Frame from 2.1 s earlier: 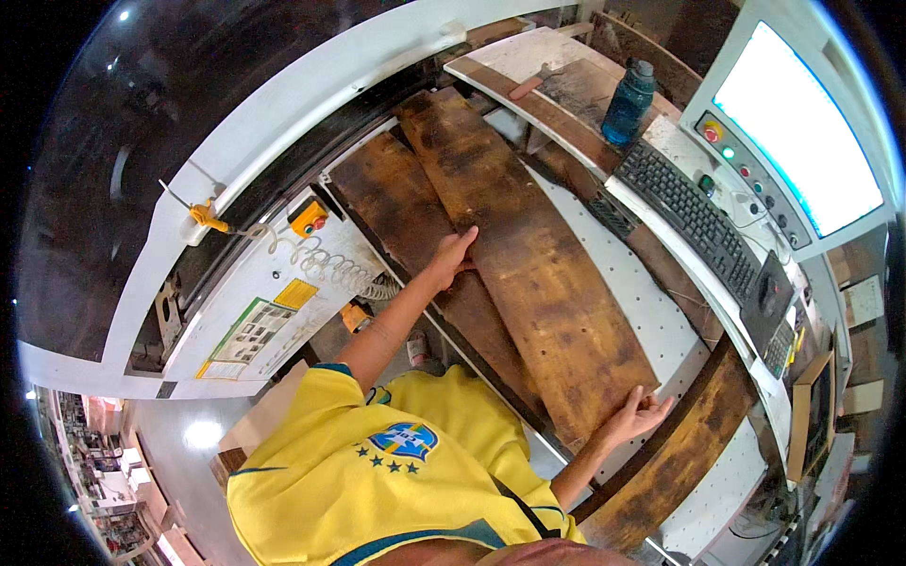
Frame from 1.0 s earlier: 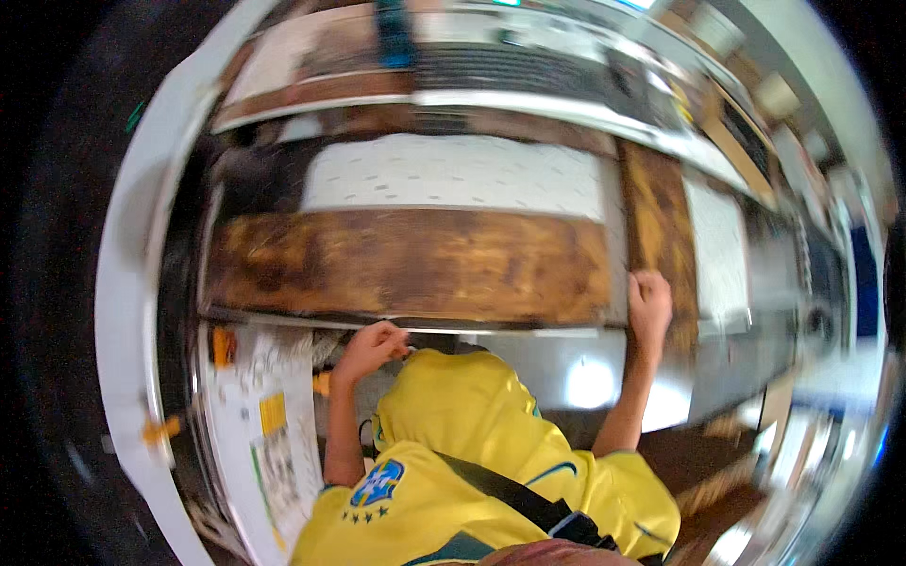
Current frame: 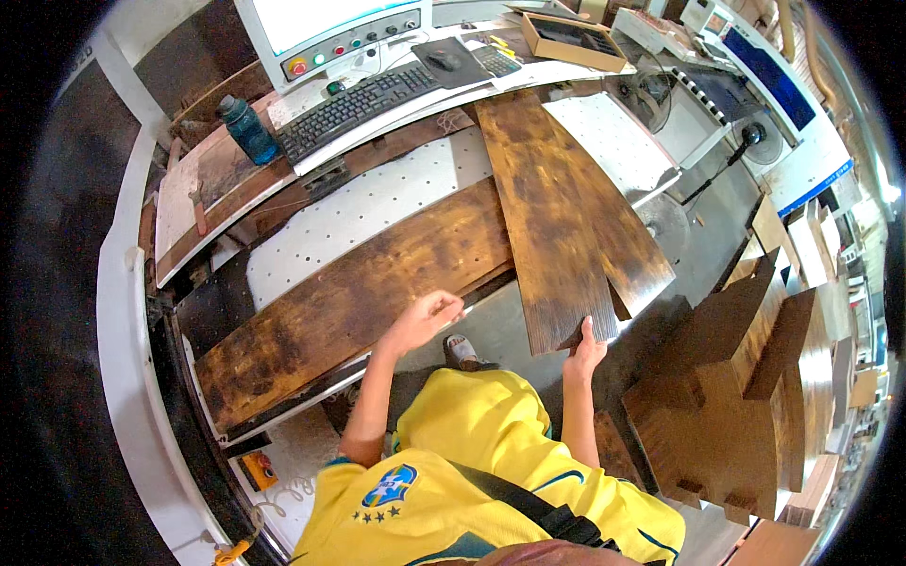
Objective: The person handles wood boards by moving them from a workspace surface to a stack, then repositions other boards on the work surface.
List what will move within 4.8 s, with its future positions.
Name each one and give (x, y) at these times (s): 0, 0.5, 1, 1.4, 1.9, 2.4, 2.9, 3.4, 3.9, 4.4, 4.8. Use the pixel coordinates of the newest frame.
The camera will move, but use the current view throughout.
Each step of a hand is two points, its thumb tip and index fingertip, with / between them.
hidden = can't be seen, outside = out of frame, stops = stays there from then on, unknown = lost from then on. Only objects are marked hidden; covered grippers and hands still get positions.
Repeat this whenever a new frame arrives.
rustic brown wood board: (549, 212) (579, 264) (542, 295) (355, 353) (283, 364) (267, 279) (269, 261) (270, 263) (266, 270) (262, 275) (248, 263)
left hand: (459, 303)/(461, 305) (536, 251)/(535, 269) (525, 327)/(528, 328) (394, 367)/(404, 366) (290, 385)/(297, 380) (283, 321)/(289, 317) (263, 312)/(240, 333) (253, 312)/(236, 342) (240, 322)/(234, 358) (240, 322)/(223, 348) (278, 300)/(278, 300)
right hand: (591, 320)/(594, 320) (659, 420)/(658, 423) (718, 414)/(731, 425) (638, 307)/(639, 302) (437, 290)/(437, 283) (395, 186)/(403, 184) (419, 217)/(414, 191) (405, 220)/(395, 195) (386, 228)/(378, 205) (385, 231)/(377, 206) (383, 225)/(377, 196)

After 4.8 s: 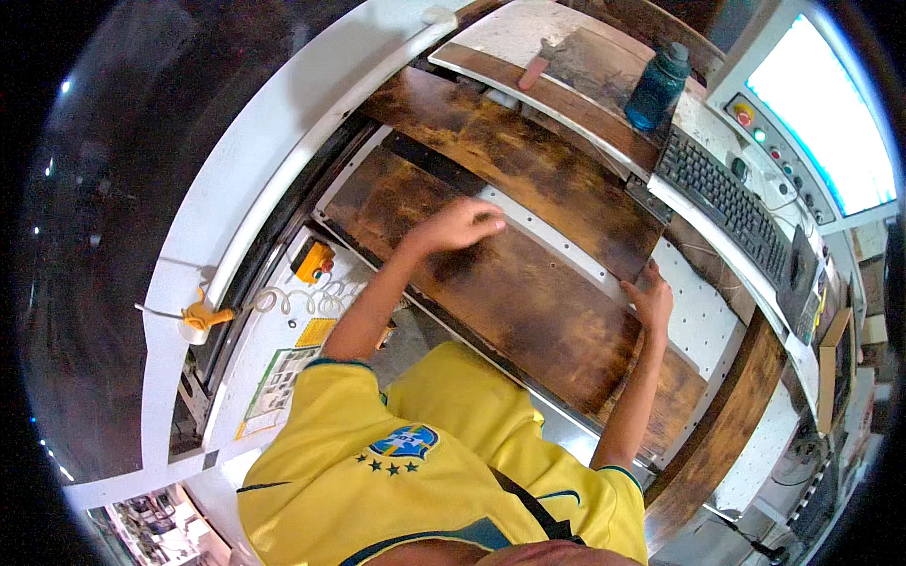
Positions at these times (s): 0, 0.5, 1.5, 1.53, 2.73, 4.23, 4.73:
rustic brown wood board: (517, 158) (522, 158) (398, 107) stops
yellow air blow gun with coiled hose: (204, 317) (204, 317) (343, 294) (345, 294) (303, 355) (211, 305) (211, 305)
left hand: (500, 224)/(498, 216) (187, 329)/(169, 340) (349, 294)/(345, 296) (353, 294)/(345, 298) (296, 347)/(302, 356) (479, 441)/(481, 433) (528, 442)/(534, 433)
right hand: (623, 284)/(647, 261) (629, 281)/(649, 271) (672, 385)/(694, 382) (674, 389)/(695, 387) (679, 401)/(696, 403) (525, 436)/(515, 448) (579, 429)/(570, 441)

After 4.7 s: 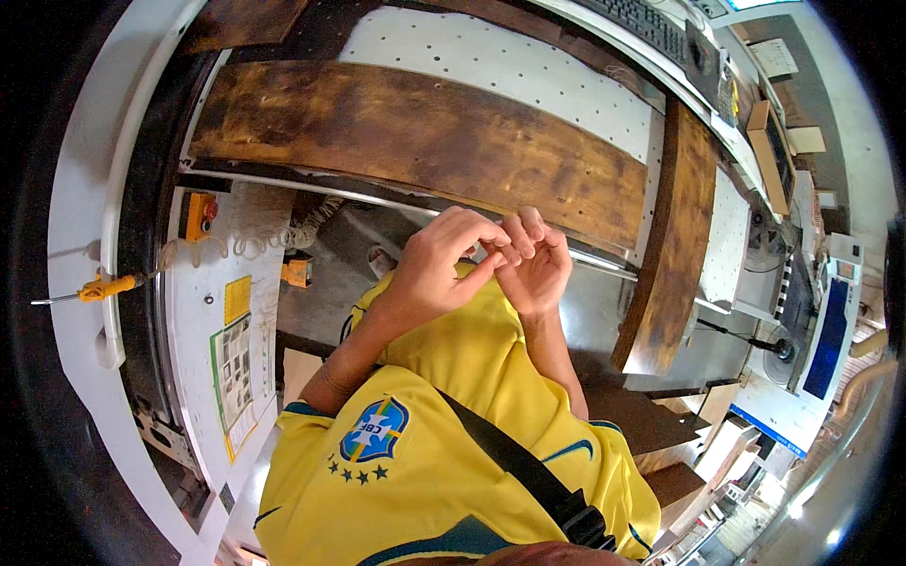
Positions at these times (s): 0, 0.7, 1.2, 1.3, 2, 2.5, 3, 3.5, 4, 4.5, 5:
left hand: (495, 257)/(497, 240) (548, 202)/(541, 195) (547, 177)/(533, 175) (538, 176)/(521, 177) (507, 178)/(490, 190) (509, 186)/(499, 202) (510, 185)/(504, 202) (503, 196)/(483, 206) (504, 200)/(486, 211) (514, 200)/(503, 212) (518, 199)/(505, 212)
right hand: (544, 224)/(540, 241) (587, 209)/(577, 220) (540, 224)/(541, 195) (531, 226)/(529, 193) (508, 226)/(504, 190) (515, 238)/(508, 197) (515, 240)/(507, 198) (510, 241)/(501, 205) (509, 249)/(502, 211) (517, 253)/(515, 211) (521, 254)/(520, 211)

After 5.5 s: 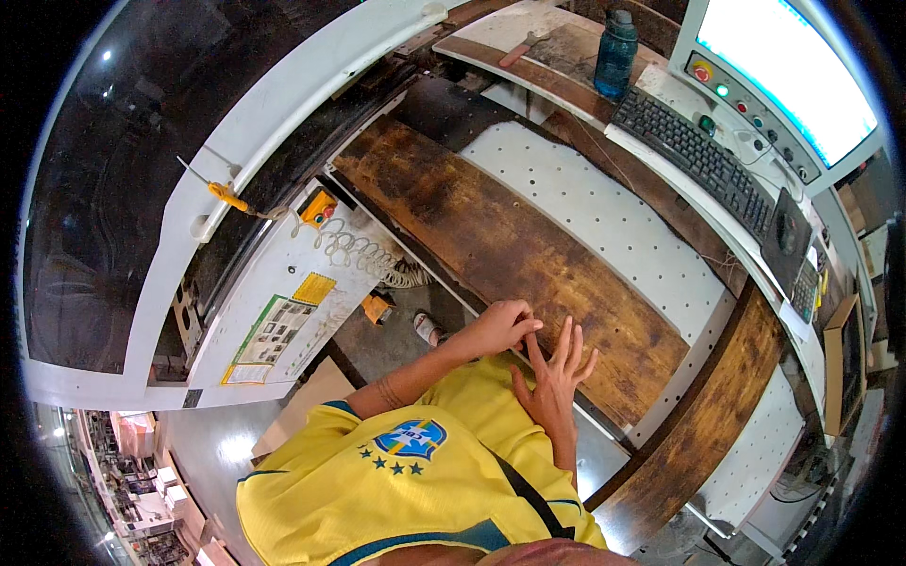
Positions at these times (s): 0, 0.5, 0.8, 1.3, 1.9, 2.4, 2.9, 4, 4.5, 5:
rustic brown wood board: (593, 179) (593, 179) (593, 179) (593, 179) (593, 179) (593, 179) (593, 179) (582, 187) (577, 183) (561, 229)
left hand: (539, 323)/(524, 327) (545, 313)/(537, 322) (543, 297)/(547, 299) (542, 311)/(542, 310) (550, 309)/(549, 309) (535, 335)/(532, 337) (544, 325)/(540, 334) (502, 323)/(501, 321) (518, 292)/(521, 286) (518, 211)/(514, 232)
right hand: (519, 368)/(531, 331) (520, 363)/(539, 323) (542, 349)/(554, 312) (553, 346)/(548, 317) (544, 348)/(549, 316) (538, 363)/(540, 340) (550, 357)/(559, 345) (709, 264)/(721, 265) (721, 269)/(722, 264) (703, 335)/(708, 336)

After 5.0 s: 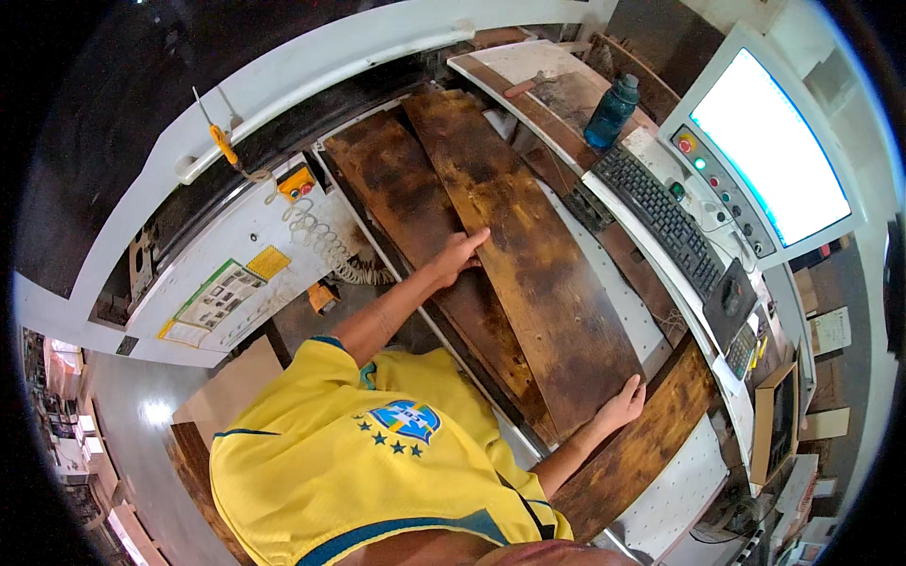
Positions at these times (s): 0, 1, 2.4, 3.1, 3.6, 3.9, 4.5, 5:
rustic brown wood board: (524, 255) (488, 278) stops
rustic brown wood board: (654, 439) (654, 439) (592, 491) (585, 508) (548, 542) (547, 564) (485, 476) (386, 323)
left hand: (488, 230)/(479, 249) (451, 326)/(431, 348) (408, 400)/(407, 402) (488, 514)/(471, 501) (501, 527)/(470, 515) (525, 531)/(506, 526) (440, 490)/(428, 489) (374, 329)/(371, 340)
right hand: (638, 374)/(642, 376) (658, 414)/(671, 409) (504, 539)/(498, 536) (501, 548)/(492, 540) outside outside outside (485, 511)/(488, 509)

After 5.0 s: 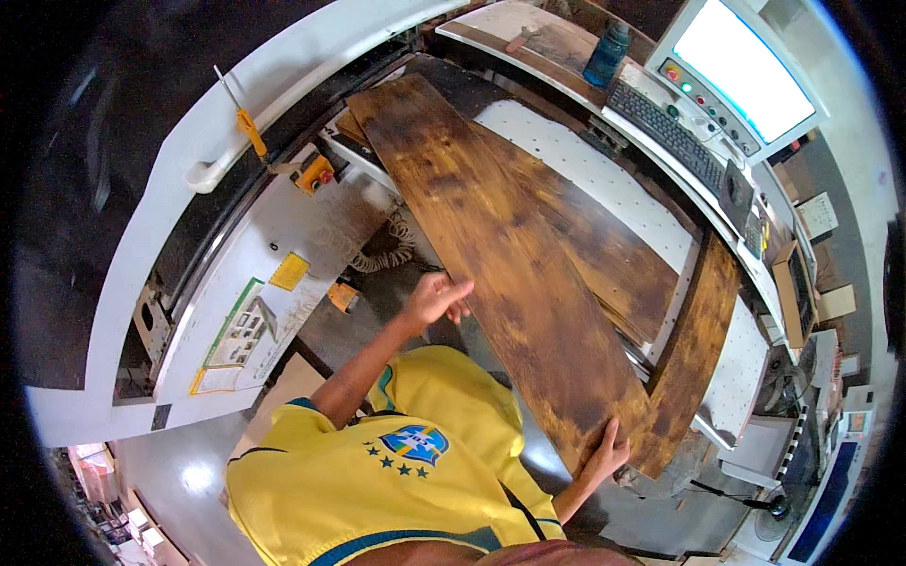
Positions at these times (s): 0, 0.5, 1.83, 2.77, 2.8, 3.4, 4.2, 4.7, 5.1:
rustic brown wood board: (507, 262) (501, 161) (518, 107) (510, 104) (511, 104) (486, 94) stops
left hand: (470, 282)/(464, 297) (451, 165)/(440, 180) (456, 122)/(419, 117) (442, 116)/(408, 104) (443, 116)/(409, 105) (493, 152)/(491, 156) (472, 199)/(475, 186) (468, 203)/(468, 191) (462, 198)/(467, 188)
right hand: (616, 420)/(613, 420) (588, 257)/(594, 258) (601, 220)/(618, 201) (582, 206)/(604, 187) (581, 206)/(604, 187) (569, 185)/(574, 186) (509, 193)/(502, 208) stops

